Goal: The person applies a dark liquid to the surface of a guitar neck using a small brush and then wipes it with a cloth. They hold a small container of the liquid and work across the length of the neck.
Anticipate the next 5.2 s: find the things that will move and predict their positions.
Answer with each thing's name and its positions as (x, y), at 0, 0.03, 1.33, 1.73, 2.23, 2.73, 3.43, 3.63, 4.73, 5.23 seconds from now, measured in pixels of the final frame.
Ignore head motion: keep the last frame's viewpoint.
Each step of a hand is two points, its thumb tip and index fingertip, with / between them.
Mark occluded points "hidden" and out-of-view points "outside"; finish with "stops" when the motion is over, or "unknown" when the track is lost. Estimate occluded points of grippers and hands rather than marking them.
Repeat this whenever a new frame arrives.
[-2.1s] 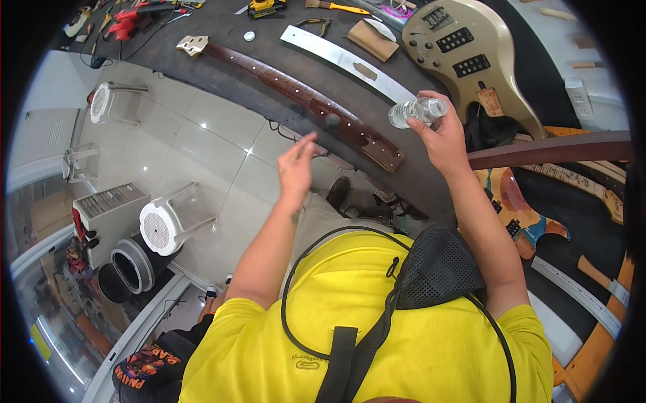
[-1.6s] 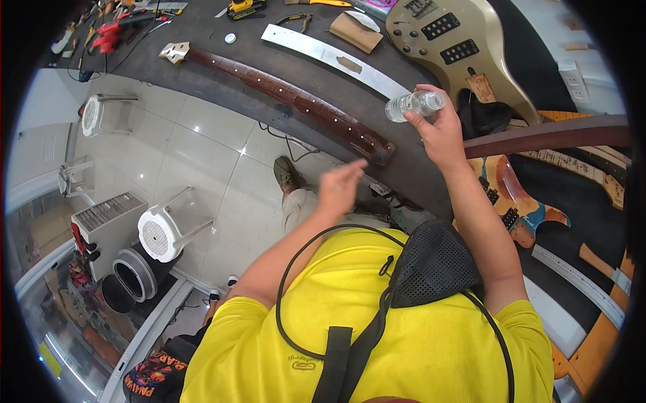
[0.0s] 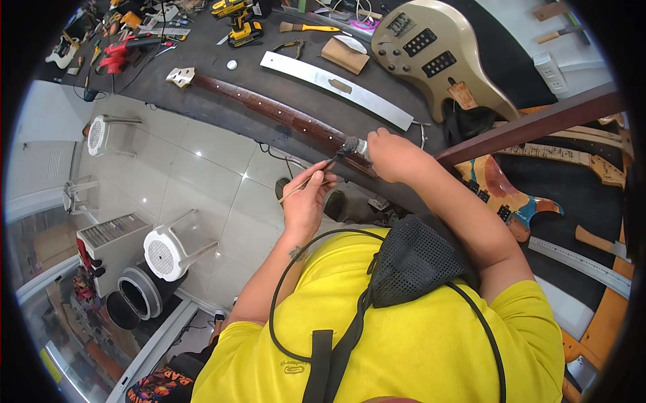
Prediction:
small clear bottle: (364, 150) (364, 150) (417, 156) (413, 151) (417, 150) (416, 146) (421, 144) (416, 145) (410, 142) (402, 140)
thin brush with black swab tip: (322, 170) (322, 171) (349, 185) (350, 186) (324, 166) (347, 168) (358, 171) (338, 154) (267, 129) (256, 129)
left hand: (318, 169)/(324, 158) (318, 169)/(323, 158) (342, 183)/(347, 174) (344, 186)/(349, 177) (327, 170)/(332, 161) (347, 167)/(350, 160) (360, 164)/(365, 158) (350, 156)/(353, 150) (276, 134)/(279, 128) (260, 133)/(264, 128)
right hand: (381, 162)/(379, 143) (380, 162)/(378, 143) (411, 159)/(423, 139) (407, 155)/(418, 134) (409, 154)/(422, 134) (409, 149)/(422, 130) (413, 147)/(428, 128) (409, 148)/(422, 128) (402, 146)/(413, 126) (395, 145)/(405, 125)

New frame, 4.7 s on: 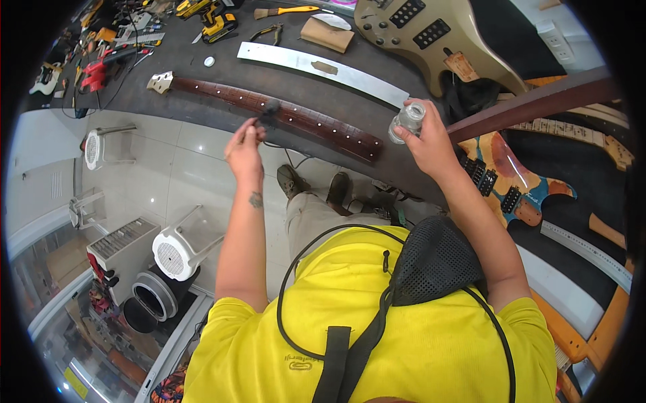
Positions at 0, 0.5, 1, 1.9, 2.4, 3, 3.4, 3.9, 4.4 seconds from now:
small clear bottle: (407, 122) (398, 121) (397, 123) (397, 119) (396, 116) (394, 120) (392, 117) (388, 120) (378, 116)
thin brush with black swab tip: (254, 122) (243, 124) (258, 132) (228, 120) (250, 123) (320, 144) (299, 129) (257, 125) (290, 144)
left hand: (264, 126)/(267, 119) (247, 127)/(252, 121) (262, 138)/(265, 132) (231, 125)/(235, 119) (261, 124)/(266, 118) (311, 139)/(314, 133) (298, 131)/(300, 126) (250, 125)/(252, 118) (284, 144)/(287, 139)
right hand: (399, 127)/(408, 105) (390, 127)/(399, 104) (390, 127)/(397, 104) (390, 123)/(397, 100) (389, 120)/(397, 98) (387, 122)/(395, 100) (385, 122)/(392, 98) (383, 125)/(389, 100) (371, 123)/(376, 97)

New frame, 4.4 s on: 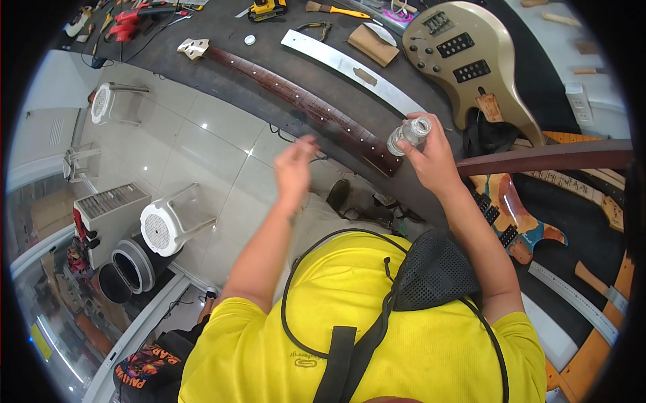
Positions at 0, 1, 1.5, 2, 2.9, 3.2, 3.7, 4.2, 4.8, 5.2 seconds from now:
small clear bottle: (409, 135) (411, 137) (411, 135) (395, 131) (368, 141) (374, 126) (375, 130) (375, 142) (363, 127) (371, 119)
thin brush with black swab tip: (311, 142) (274, 110) (257, 101) (320, 115) (300, 134) (306, 104) (307, 109) (314, 136) (301, 115) (267, 102)
left hand: (306, 141)/(309, 136) (286, 113)/(290, 108) (267, 101)/(268, 96) (320, 110)/(325, 105) (291, 127)/(296, 123) (304, 99)/(309, 96) (306, 105)/(312, 102) (309, 134)/(313, 130) (300, 111)/(305, 108) (252, 103)/(259, 95)
right hand: (400, 140)/(411, 116) (404, 142)/(413, 119) (403, 141)/(415, 116) (389, 143)/(396, 108) (385, 157)/(378, 131) (376, 144)/(374, 117) (379, 147)/(378, 118) (380, 155)/(380, 134) (366, 143)/(364, 121) (365, 132)/(367, 100)

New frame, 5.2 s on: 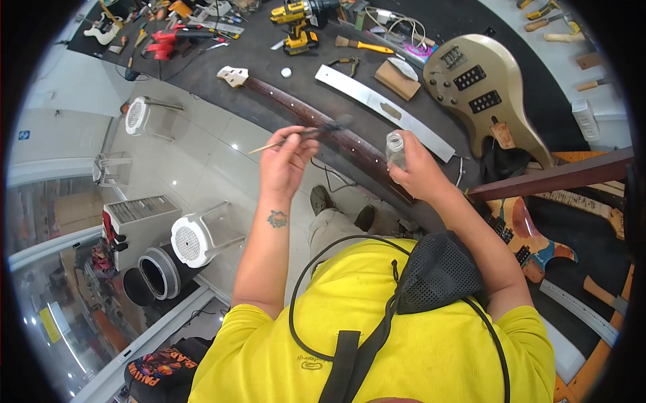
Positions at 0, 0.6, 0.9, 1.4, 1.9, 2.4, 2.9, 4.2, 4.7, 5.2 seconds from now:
small clear bottle: (397, 152) (408, 165) (406, 161) (400, 160) (396, 157) (388, 153) (382, 154) (385, 160) (392, 165) (404, 170)
thin brush with black swab tip: (308, 134) (229, 94) (260, 112) (226, 92) (233, 92) (248, 98) (260, 112) (303, 128) (336, 158) (348, 172)
left hand: (295, 134)/(301, 127) (228, 94)/(229, 90) (258, 112)/(260, 107) (228, 92)/(230, 88) (237, 90)/(239, 84) (247, 98)/(250, 92) (255, 111)/(258, 107) (298, 129)/(302, 123) (333, 152)/(337, 148) (341, 163)/(347, 159)
right hand: (392, 163)/(394, 134) (404, 170)/(407, 145) (402, 167)/(403, 142) (397, 165)/(399, 140) (393, 163)/(394, 138) (383, 159)/(385, 134) (379, 160)/(381, 136) (383, 166)/(384, 141) (392, 171)/(394, 147) (402, 175)/(405, 151)

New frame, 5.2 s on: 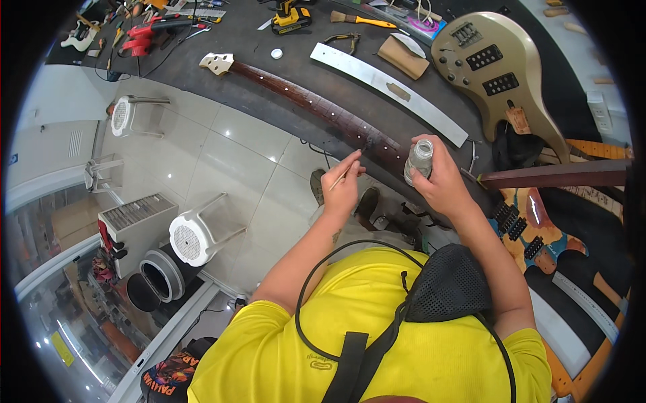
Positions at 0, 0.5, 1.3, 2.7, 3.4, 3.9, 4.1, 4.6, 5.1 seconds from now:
small clear bottle: (419, 161) (429, 172) (421, 169) (409, 168) (412, 154) (411, 160) (410, 162) (406, 152) (402, 161)
thin brush with black swab tip: (353, 161) (335, 156) (297, 137) (224, 87) (342, 146) (355, 166) (358, 169) (359, 152) (355, 162)
left hand: (346, 152)/(351, 146) (324, 150)/(328, 144) (284, 128)/(286, 121) (229, 88)/(231, 81) (331, 143)/(339, 131) (349, 166)/(358, 158) (349, 167)/(357, 158) (362, 151)/(368, 144) (354, 157)/(361, 152)
right hand: (417, 167)/(420, 140) (426, 179)/(428, 154) (418, 177)/(418, 150) (408, 175)/(407, 149) (409, 165)/(408, 135) (420, 176)/(419, 154) (417, 177)/(416, 156) (408, 167)/(410, 145) (405, 172)/(407, 153)

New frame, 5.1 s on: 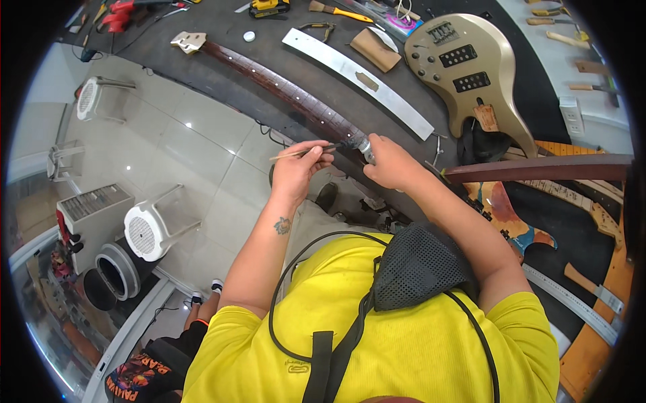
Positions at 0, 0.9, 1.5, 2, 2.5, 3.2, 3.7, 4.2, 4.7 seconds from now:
small clear bottle: (367, 151) (425, 143) (432, 146) (435, 146) (432, 143) (430, 145) (421, 147) (418, 146) (405, 135)
thin brush with black swab tip: (319, 149) (366, 175) (317, 131) (267, 107) (286, 113) (308, 137) (247, 98) (229, 86) (298, 120)
left hand: (319, 143)/(326, 139) (368, 174)/(373, 166) (320, 137)/(322, 130) (277, 111)/(281, 105) (287, 113)/(290, 107) (315, 141)/(317, 135) (254, 99)/(257, 92) (231, 84)/(235, 79) (295, 123)/(302, 114)
right hand: (370, 162)/(373, 143) (420, 146)/(429, 124) (425, 146)/(436, 124) (429, 147)/(440, 126) (427, 145)/(437, 123) (423, 146)/(432, 124) (420, 148)/(428, 125) (414, 148)/(421, 124) (399, 145)/(404, 117)

